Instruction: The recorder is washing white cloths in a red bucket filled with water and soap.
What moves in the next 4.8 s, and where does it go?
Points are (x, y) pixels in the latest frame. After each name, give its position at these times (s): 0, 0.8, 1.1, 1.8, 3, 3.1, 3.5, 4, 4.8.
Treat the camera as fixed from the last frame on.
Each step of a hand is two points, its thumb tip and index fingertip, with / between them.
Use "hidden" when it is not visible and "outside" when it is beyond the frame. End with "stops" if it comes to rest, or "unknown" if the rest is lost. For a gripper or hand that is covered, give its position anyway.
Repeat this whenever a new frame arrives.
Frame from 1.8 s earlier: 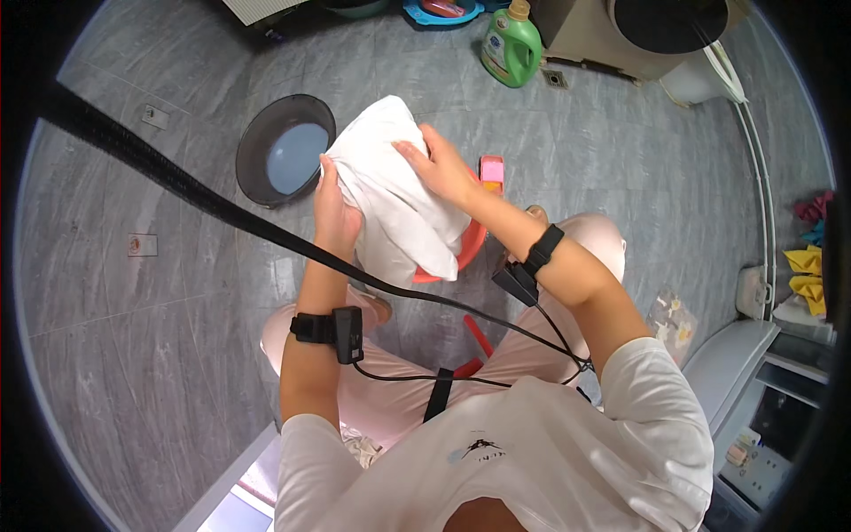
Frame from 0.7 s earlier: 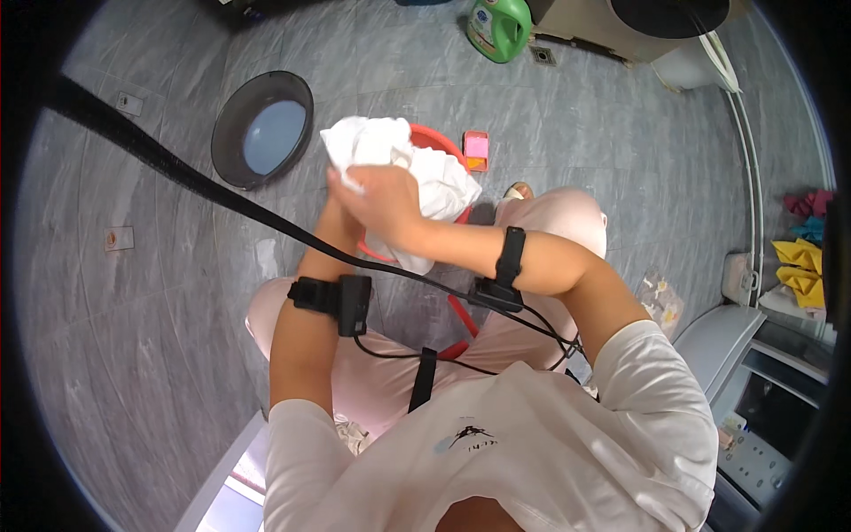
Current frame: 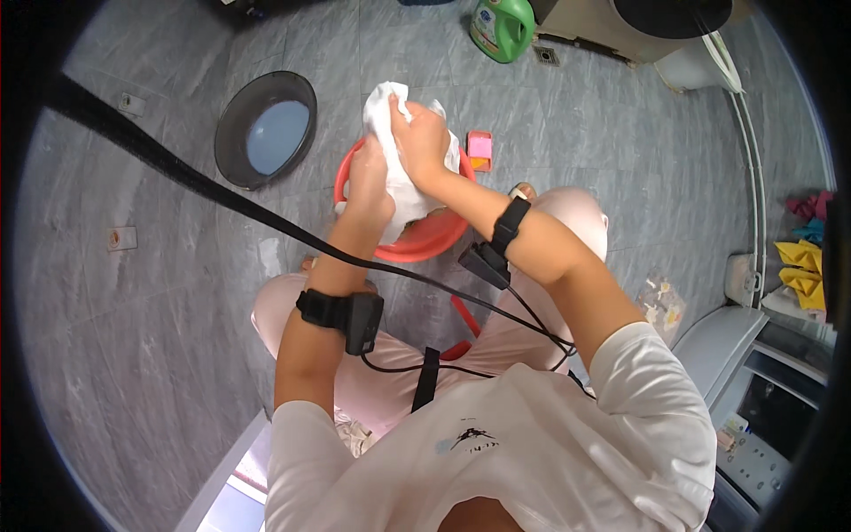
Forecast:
white cloth garment: (403, 166) (410, 166) (384, 167) (398, 179) (401, 179) (393, 167) (395, 188) (396, 160) (398, 167)
left hand: (371, 126)/(391, 126) (362, 134)/(380, 133) (339, 159)/(363, 148) (378, 139)/(397, 135) (375, 136)/(399, 142) (355, 157)/(380, 151) (352, 143)/(377, 134) (343, 126)/(367, 117) (359, 151)/(384, 161)
right hand: (381, 108)/(391, 132) (359, 121)/(380, 145) (323, 194)/(352, 205) (377, 125)/(388, 143) (386, 118)/(394, 138) (345, 163)/(366, 180) (396, 114)/(407, 136) (401, 102)/(411, 111) (393, 115)/(408, 121)

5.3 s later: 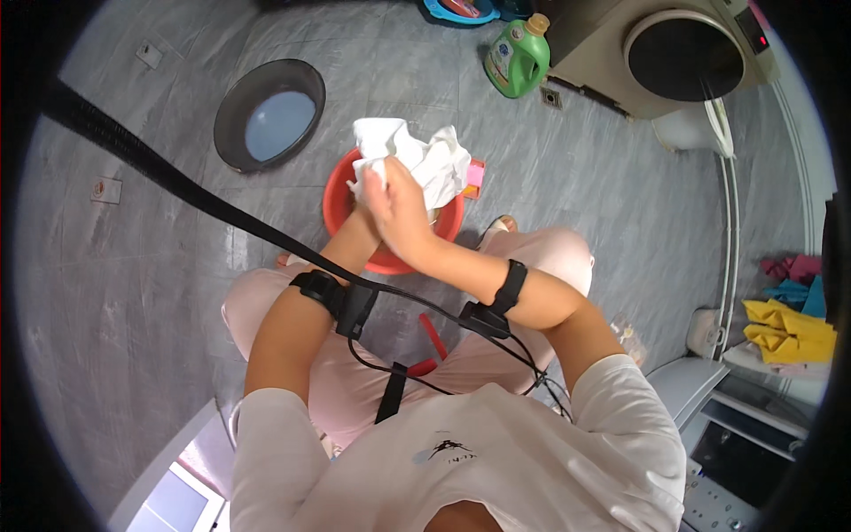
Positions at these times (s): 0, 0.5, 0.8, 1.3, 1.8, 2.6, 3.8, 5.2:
white cloth garment: (412, 160) (402, 183) (408, 191) (420, 197) (422, 215) (411, 206) (413, 211) (406, 139)
left hand: (378, 155)/(408, 153) (360, 147)/(378, 150) (381, 141)/(402, 141) (379, 144)/(404, 142) (389, 146)/(409, 148) (391, 155)/(410, 157) (393, 145)/(408, 145) (363, 126)/(368, 135)
right hand: (368, 172)/(374, 178) (358, 182)/(377, 178) (398, 142)/(402, 153) (378, 151)/(393, 156) (389, 159)/(399, 168) (403, 137)/(409, 149) (397, 134)/(404, 148) (425, 138)/(412, 117)

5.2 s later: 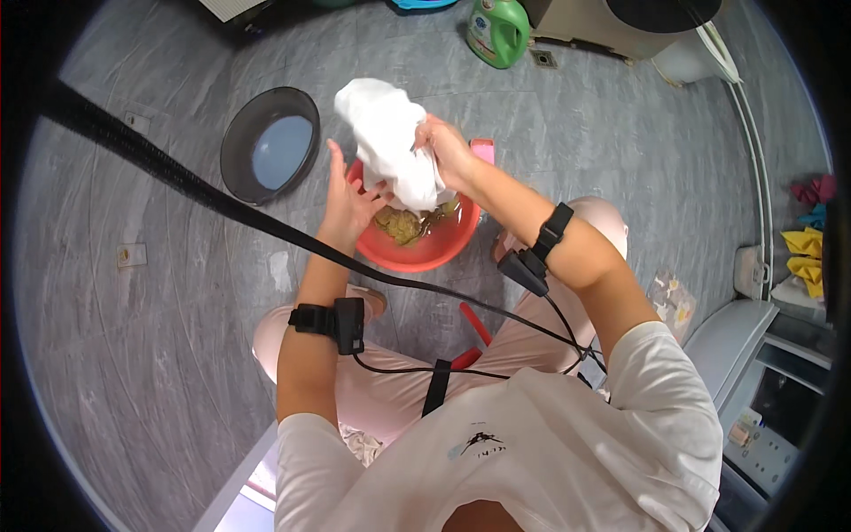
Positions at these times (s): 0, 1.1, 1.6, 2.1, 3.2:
white cloth garment: (392, 144) (390, 184) (389, 172) (399, 211) (398, 214)
left hand: (345, 143)/(357, 148) (354, 158)/(372, 145) (314, 157)/(333, 154) (368, 186)/(380, 179) (331, 224)/(345, 214)
right hand: (409, 137)/(392, 120) (393, 134)/(400, 148) (417, 112)/(398, 118) (385, 178)/(379, 186) (477, 163)/(475, 146)

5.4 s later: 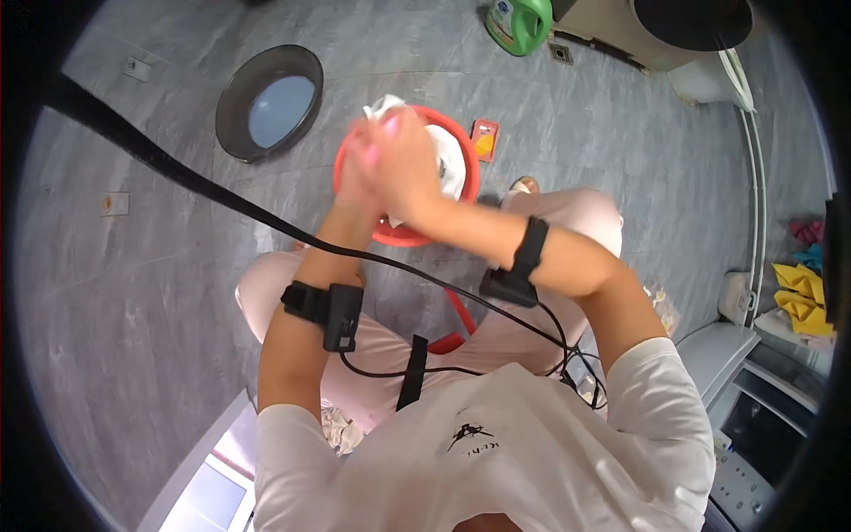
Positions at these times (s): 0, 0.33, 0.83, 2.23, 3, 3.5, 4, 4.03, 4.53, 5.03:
white cloth garment: (432, 160) (414, 174) (411, 137) (392, 158) (428, 168) (424, 166) (427, 164) (436, 164) (437, 166) (419, 170)
pink soap bar: (383, 137) (401, 99) (378, 151) (415, 142) (359, 155) (366, 164) hidden hidden hidden hidden
left hand: (372, 127)/(402, 112) (380, 116)/(410, 105) (352, 122)/(405, 111) (355, 128)/(393, 128) (370, 142)/(391, 134) (367, 140)/(393, 132) (355, 162)/(379, 142) (371, 150)/(395, 136) (383, 155)/(397, 142) (387, 160)/(403, 146)
right hand: (370, 126)/(378, 108) (387, 102)/(395, 89) (372, 157)/(376, 137) (381, 114)/(371, 122) (354, 154)/(365, 148) (357, 151)/(366, 144) (355, 160)/(359, 149) (368, 146)/(373, 137) (365, 143)/(371, 141) (352, 182)/(355, 172)

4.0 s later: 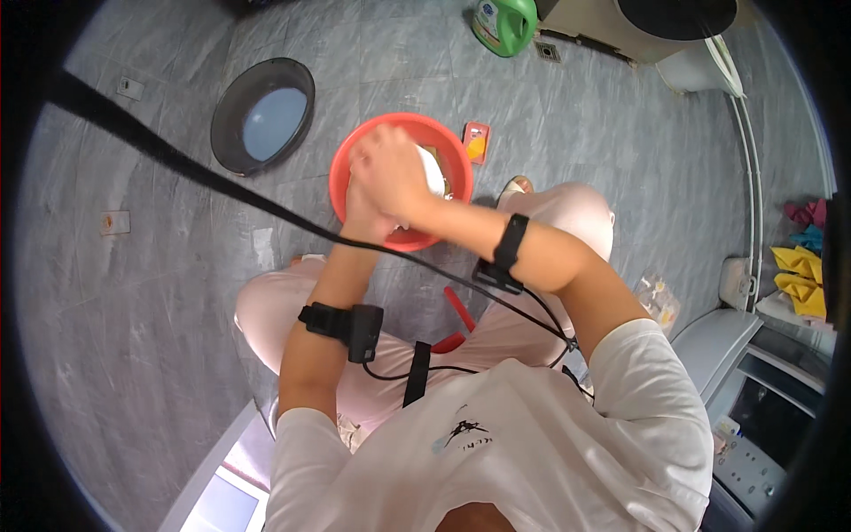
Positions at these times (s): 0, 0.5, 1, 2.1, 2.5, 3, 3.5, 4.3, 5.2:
white cloth garment: (425, 173) (427, 174) (410, 179) (384, 182) (384, 185) (390, 177) (395, 173) (374, 202) (385, 182)
pink soap bar: hidden hidden hidden (418, 175) (415, 173) hidden hidden (473, 155) (469, 147)
left hand: (362, 162)/(384, 147) (374, 167)/(386, 153) (379, 171)/(393, 157) (346, 144)/(367, 139) (351, 151)/(385, 145) (333, 154)/(376, 147) (353, 160)/(373, 147) (355, 179)/(374, 170) (338, 160)/(367, 153)
right hand: (359, 159)/(364, 150) (356, 156)/(362, 155) (346, 195)/(348, 185) (383, 130)/(395, 139) (385, 154)/(377, 159) (365, 186)/(365, 172) (346, 175)/(365, 150) (481, 137)/(479, 134) (438, 105)/(446, 98)

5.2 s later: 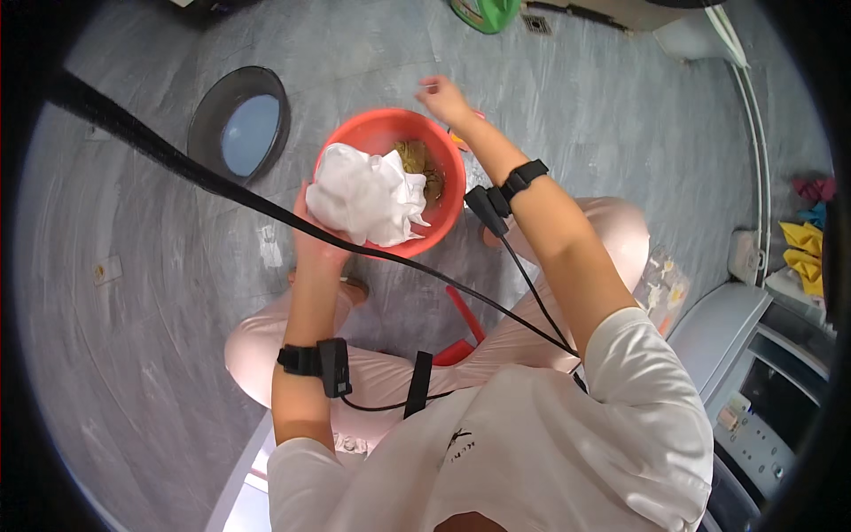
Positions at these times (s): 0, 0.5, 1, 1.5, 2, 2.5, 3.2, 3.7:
white cloth garment: (367, 194) (356, 171) (357, 181) (337, 187) (345, 188) (339, 195) (354, 184) (351, 189)
left hand: (312, 176)/(345, 162) (349, 172)/(370, 155) (350, 170)/(388, 149) (310, 179)/(345, 152) (361, 165)/(372, 158) (351, 165)/(369, 162) (361, 164)/(373, 162) (358, 170)/(370, 168)
right hand: (422, 95)/(431, 85) (349, 247)/(339, 196) (360, 183)/(356, 183) (328, 238)/(350, 233) (324, 216)/(345, 216) (339, 183)/(353, 192) (338, 202)/(355, 209) (334, 211)/(349, 218)

